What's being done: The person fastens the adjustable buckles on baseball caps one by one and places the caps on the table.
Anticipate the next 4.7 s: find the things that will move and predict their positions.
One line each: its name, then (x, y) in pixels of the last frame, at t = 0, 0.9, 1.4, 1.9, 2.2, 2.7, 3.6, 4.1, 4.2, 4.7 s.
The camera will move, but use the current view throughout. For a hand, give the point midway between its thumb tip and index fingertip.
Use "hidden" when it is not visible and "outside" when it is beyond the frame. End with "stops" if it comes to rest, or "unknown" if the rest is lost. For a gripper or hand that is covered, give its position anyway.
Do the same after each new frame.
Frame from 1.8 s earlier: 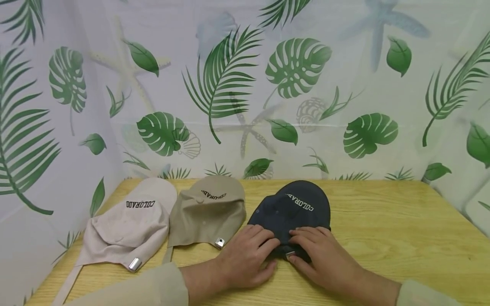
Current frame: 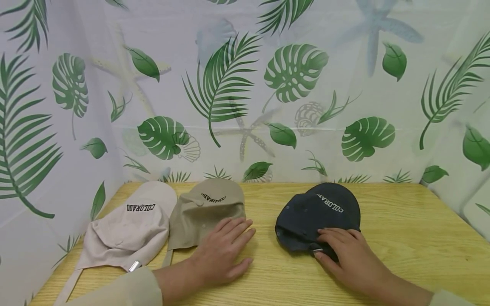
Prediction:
navy baseball cap: (319, 217) (352, 217) (372, 215) (395, 214) (411, 213) (414, 213) stops
khaki baseball cap: (207, 214) (207, 214) (207, 214) (207, 214) (207, 214) (207, 214) (211, 216) (217, 216) (218, 216) (230, 216)
left hand: (261, 237) (242, 235) (225, 233) (214, 232) (205, 232) (192, 226) (201, 238) (204, 237) (206, 236) (217, 237)
right hand: (316, 241) (343, 236) (360, 231) (380, 228) (395, 226) (396, 224) (354, 225) (335, 228) (333, 228) (320, 229)

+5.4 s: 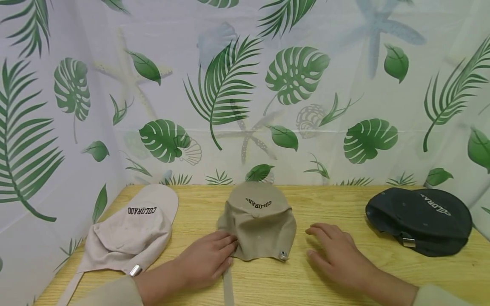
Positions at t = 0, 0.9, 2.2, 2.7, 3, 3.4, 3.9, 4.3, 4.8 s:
khaki baseball cap: (259, 221) (280, 224) (279, 226) (279, 226) (279, 226) (279, 226) (278, 227) (277, 226) (274, 225)
left hand: (245, 243) (264, 247) (269, 278) (272, 268) (264, 293) (266, 285) (280, 270) (278, 263) (273, 253)
right hand: (307, 235) (302, 245) (302, 255) (301, 258) (301, 257) (300, 257) (298, 257) (293, 254) (289, 252)

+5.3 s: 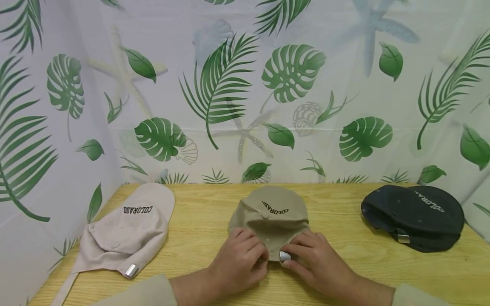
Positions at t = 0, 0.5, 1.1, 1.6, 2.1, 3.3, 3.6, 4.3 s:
left hand: (271, 249) (271, 249) (275, 251) (275, 252) (275, 251) (280, 256) stops

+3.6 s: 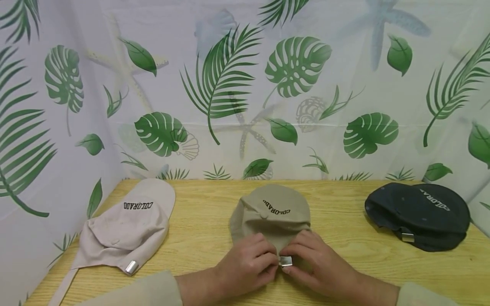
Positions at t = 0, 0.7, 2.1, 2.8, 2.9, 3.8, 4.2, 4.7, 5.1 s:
right hand: (285, 252) (287, 247) (289, 258) (291, 257) (293, 256) (295, 257) (295, 257) (295, 255) (291, 253)

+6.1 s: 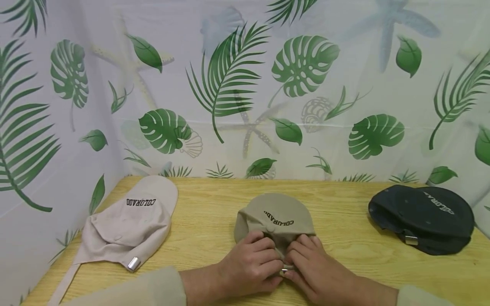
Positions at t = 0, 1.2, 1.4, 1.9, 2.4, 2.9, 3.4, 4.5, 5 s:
khaki baseball cap: (274, 228) (306, 221) (316, 219) (339, 216) (343, 216) stops
off-white baseball cap: (131, 223) (131, 223) (131, 223) (131, 223) (131, 223) (132, 223) (147, 223) (194, 222) (215, 222)
left hand: (285, 261) (232, 241) (212, 236) (171, 231) (132, 225) (131, 237) (147, 236) (190, 233) (211, 233)
right hand: (287, 260) (317, 247) (326, 245) (347, 238) (352, 237) (351, 236) (347, 240) (323, 245) (309, 246)

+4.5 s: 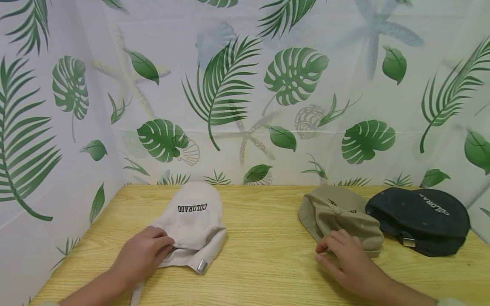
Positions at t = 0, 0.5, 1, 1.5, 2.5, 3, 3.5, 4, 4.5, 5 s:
off-white baseball cap: (191, 228) (211, 227) (234, 229) (258, 231) (261, 232) (261, 232) stops
left hand: (187, 239) (208, 239) (232, 239) (257, 240) (256, 275) (253, 299) (254, 296) (258, 275) (253, 263) (251, 263)
right hand: (317, 248) (304, 250) (290, 252) (282, 260) (291, 254) (289, 260) (291, 259) (286, 258) (283, 255) (281, 254)

